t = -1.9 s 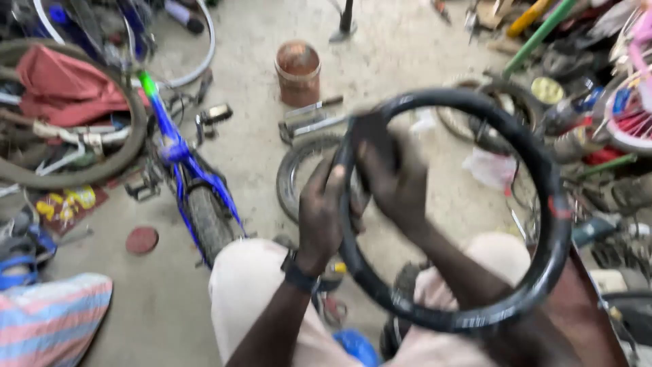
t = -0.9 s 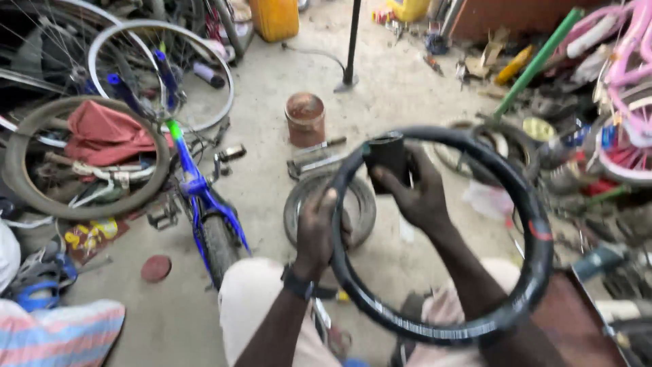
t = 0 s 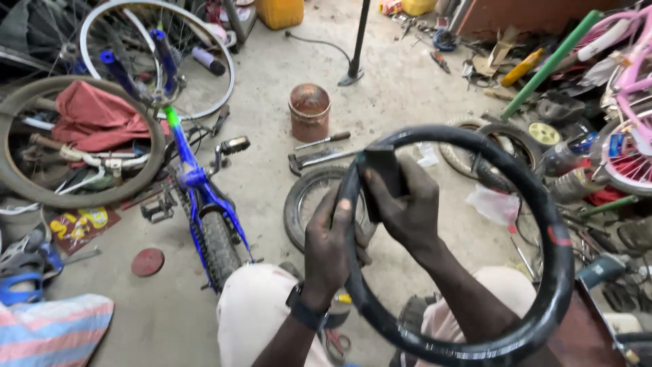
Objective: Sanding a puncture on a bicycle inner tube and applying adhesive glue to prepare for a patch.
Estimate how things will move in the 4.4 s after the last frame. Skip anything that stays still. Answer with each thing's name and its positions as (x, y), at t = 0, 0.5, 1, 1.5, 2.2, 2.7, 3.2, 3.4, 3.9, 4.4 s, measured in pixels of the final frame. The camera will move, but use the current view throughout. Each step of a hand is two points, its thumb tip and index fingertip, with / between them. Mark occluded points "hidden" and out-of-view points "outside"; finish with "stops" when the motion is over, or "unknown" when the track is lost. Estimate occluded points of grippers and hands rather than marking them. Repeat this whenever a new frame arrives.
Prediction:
black bicycle inner tube: (453, 136) (446, 102) (456, 134) (446, 141) (462, 130) (455, 134) (467, 132) (473, 141) (440, 118) (473, 122)
folded dark sandpaper: (383, 175) (369, 183) (384, 173) (385, 175) (388, 159) (385, 174) (381, 182) (398, 167) (406, 180) (379, 167)
left hand: (342, 204)/(344, 182) (332, 185)/(343, 168) (343, 201)/(345, 182) (348, 197)/(355, 190) (347, 190)/(351, 176) (345, 197)/(350, 180) (341, 197)/(357, 209) (342, 194)/(365, 210) (337, 198)/(353, 220) (338, 204)/(346, 188)
right hand: (361, 172)/(381, 179) (358, 184)/(369, 188) (363, 169)/(384, 177) (370, 172)/(383, 178) (375, 158)/(388, 165) (368, 169)/(383, 176) (367, 173)/(378, 186) (380, 163)/(395, 167) (386, 177)/(403, 176) (364, 166)/(377, 162)

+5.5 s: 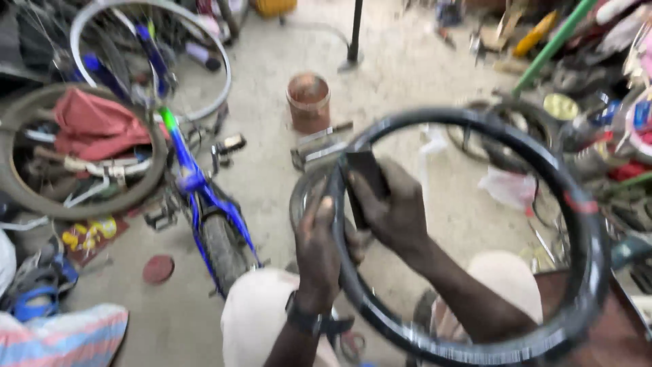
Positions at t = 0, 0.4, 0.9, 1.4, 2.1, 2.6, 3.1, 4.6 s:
black bicycle inner tube: (464, 118) (437, 125) (432, 135) (440, 135) (471, 116) (487, 129) (480, 128) (486, 110)
folded dark sandpaper: (365, 178) (365, 156) (367, 164) (369, 168) (375, 170) (367, 184) (366, 186) (360, 204)
left hand: (324, 205)/(337, 192) (327, 205)/(329, 185) (329, 209)/(334, 189) (327, 208)/(334, 195) (324, 210)/(347, 235) (322, 221)/(349, 218) (323, 209)/(345, 237) (321, 205)/(342, 229)
right hand: (349, 178)/(363, 181) (351, 156)/(366, 153) (353, 162)/(366, 164) (357, 164)/(367, 173) (355, 164)/(370, 170) (356, 185)/(367, 182) (350, 180)/(362, 188) (348, 197)/(354, 194)

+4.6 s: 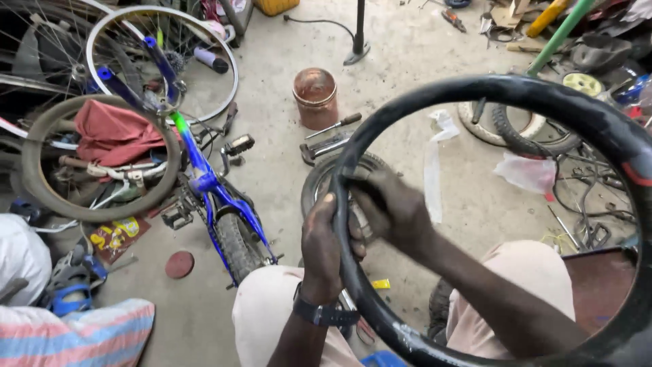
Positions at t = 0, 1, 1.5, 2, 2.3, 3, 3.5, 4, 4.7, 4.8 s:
black bicycle inner tube: (494, 88) (462, 97) (463, 90) (465, 81) (466, 75) (496, 24) (358, 36) (385, 39) (478, 36) (480, 6)
folded dark sandpaper: (365, 194) (408, 176) (442, 160) (435, 158) (429, 164) (362, 118) (344, 127) (343, 135) (352, 147) (353, 150)
left hand: (325, 196)/(347, 220) (332, 211)/(348, 182) unknown
right hand: (352, 187)/(358, 183) (391, 178)/(402, 173) (432, 159)/(442, 144) (419, 158)/(431, 156) (415, 167)/(427, 160) (341, 123)/(358, 90) (325, 131)/(341, 104) (322, 142)/(341, 116) (331, 152)/(349, 126) (331, 159)/(349, 132)

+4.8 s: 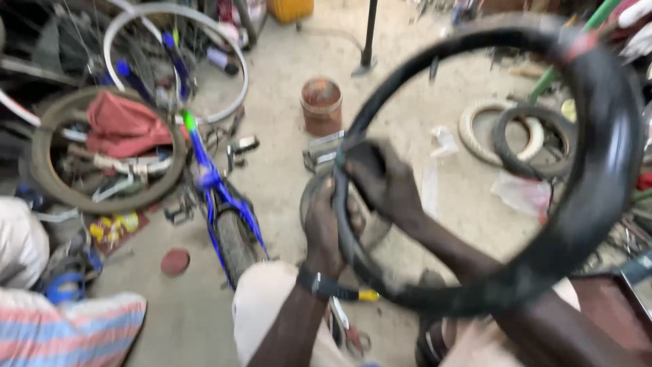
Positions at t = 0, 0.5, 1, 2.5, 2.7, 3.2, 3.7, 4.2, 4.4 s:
black bicycle inner tube: (489, 38) (478, 72) (474, 57) (494, 81) (495, 69) (474, 77) (473, 77) (481, 64) (485, 67)
folded dark sandpaper: (364, 161) (362, 189) (366, 169) (369, 178) (368, 152) (367, 150) (372, 144) (400, 146) (391, 149)
left hand: (324, 181)/(342, 197) (332, 178)/(351, 193) (331, 193)/(346, 184) (336, 201)/(357, 210) (329, 189)/(349, 199) (330, 187)/(353, 210) stops
right hand: (342, 167)/(361, 144) (355, 152)/(371, 130) (356, 177)/(361, 155) (354, 182)/(358, 161) (356, 156)/(365, 139) (346, 151)/(362, 132) (352, 146)/(368, 126) (383, 145)/(403, 124) (372, 151)/(391, 128)

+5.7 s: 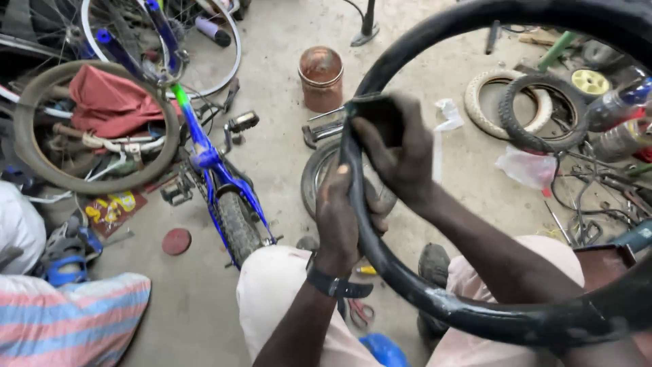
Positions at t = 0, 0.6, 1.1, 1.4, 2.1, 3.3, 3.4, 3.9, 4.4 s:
black bicycle inner tube: (499, 10) (508, 4) (534, 9) (532, 11) (567, 33) (583, 46) (584, 58) (597, 47) (582, 56)
folded dark sandpaper: (379, 122) (402, 123) (383, 123) (382, 130) (389, 135) (408, 113) (396, 138) (403, 129) (403, 128)
left hand: (336, 162)/(371, 187) (330, 162)/(356, 196) (336, 165)/(363, 163) (335, 167)/(369, 197) (342, 179)/(368, 157) (349, 185)/(371, 158) (345, 184)/(373, 168) (346, 180)/(370, 153) (341, 187)/(366, 171)
right hand: (350, 119)/(378, 101) (377, 122)/(403, 97) (359, 123)/(387, 101) (358, 130)/(382, 112) (370, 139)/(394, 109) (385, 116)/(414, 86) (378, 141)/(405, 113) (381, 131)/(409, 101) (380, 132)/(408, 105)

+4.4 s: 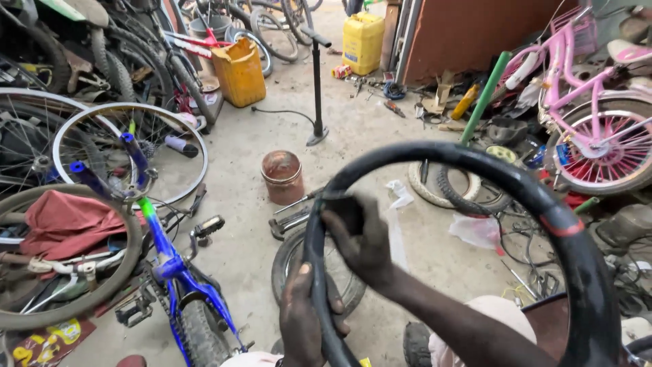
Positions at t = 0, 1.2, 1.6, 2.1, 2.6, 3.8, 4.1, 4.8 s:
black bicycle inner tube: (453, 155) (393, 132) (440, 128) (454, 132) (455, 146) (463, 154) stops
folded dark sandpaper: (343, 214) (344, 212) (335, 207) (344, 216) (342, 220) (358, 205) (354, 206) (350, 220)
left hand: (301, 268)/(322, 251) (298, 252)/(323, 270) (309, 260)/(323, 234) (312, 262)/(328, 239) (309, 261)/(321, 236) (316, 257)/(328, 234) (313, 260)/(326, 234) (314, 255)/(334, 239)
right hand: (326, 219)/(344, 197) (325, 216)/(343, 192) (319, 211)/(336, 186) (326, 218)/(338, 199) (327, 222)/(340, 203) (343, 210)/(360, 185) (341, 212)/(358, 187) (337, 227)/(353, 200)

